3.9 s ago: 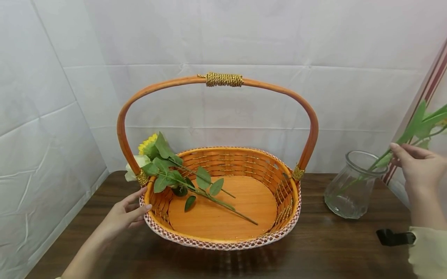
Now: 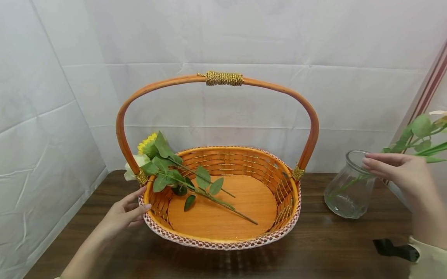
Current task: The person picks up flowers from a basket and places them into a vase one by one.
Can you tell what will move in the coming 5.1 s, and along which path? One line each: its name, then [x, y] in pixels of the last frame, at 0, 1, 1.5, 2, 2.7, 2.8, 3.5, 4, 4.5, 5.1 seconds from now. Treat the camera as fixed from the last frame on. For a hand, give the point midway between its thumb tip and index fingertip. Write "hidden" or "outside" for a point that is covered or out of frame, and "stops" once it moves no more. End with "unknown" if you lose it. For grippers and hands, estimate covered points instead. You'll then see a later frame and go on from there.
right hand: [352, 158] [309, 145] [281, 139] [253, 135] [220, 142] [218, 143] [196, 147] [189, 155] [189, 160] [188, 171]

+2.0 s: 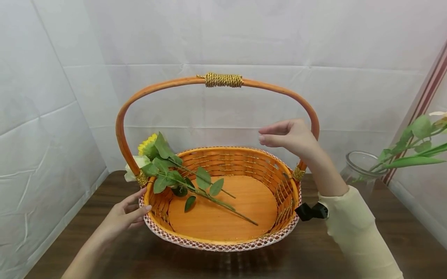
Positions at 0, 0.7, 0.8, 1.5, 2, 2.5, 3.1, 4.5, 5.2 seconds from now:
right hand: [253, 136] [220, 143] [218, 144] [196, 148] [189, 156] [189, 161] [188, 172] [186, 161] [197, 161]

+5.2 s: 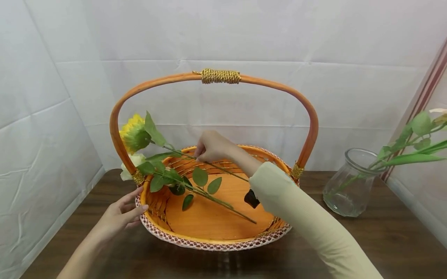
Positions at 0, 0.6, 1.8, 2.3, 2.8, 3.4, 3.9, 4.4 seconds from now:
yellow sunflower: [161, 143] [172, 144] [222, 146] [239, 149] [262, 152] [285, 151] [310, 146] [338, 139]
right hand: [194, 160] [211, 163] [253, 170] [267, 176] [284, 179] [300, 181] [318, 180] [334, 176]

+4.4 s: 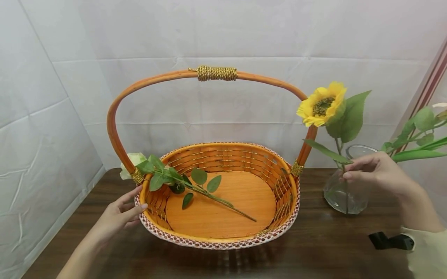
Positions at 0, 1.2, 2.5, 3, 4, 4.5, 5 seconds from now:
yellow sunflower: [337, 136] [407, 110] [419, 102] [411, 90] [379, 93] [364, 102] [347, 111]
right hand: [334, 174] [375, 133] [392, 117] [379, 123] [362, 130] [353, 134] [346, 141]

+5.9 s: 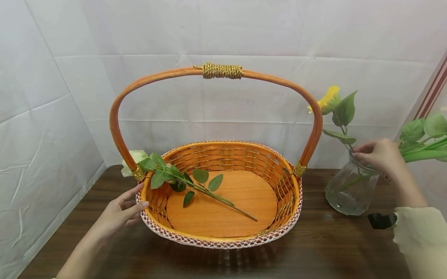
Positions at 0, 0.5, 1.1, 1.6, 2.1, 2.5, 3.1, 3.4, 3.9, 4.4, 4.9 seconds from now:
right hand: [342, 153] [345, 151] [348, 144] [340, 147] [323, 146] [302, 146] [270, 142] [253, 141] [225, 147] [205, 154] [192, 167]

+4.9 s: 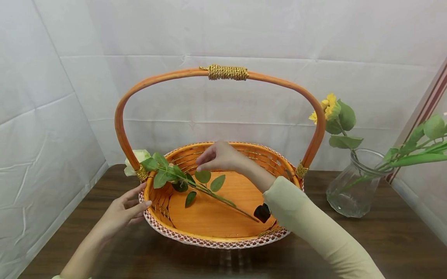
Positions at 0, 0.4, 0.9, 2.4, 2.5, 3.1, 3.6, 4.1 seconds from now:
white rose: [159, 167] [159, 167] [159, 167] [166, 151] [166, 147] [169, 142] [174, 131] [180, 129]
right hand: [195, 167] [190, 177] [188, 180] [192, 172] [192, 171] [196, 165] [201, 157] [214, 155]

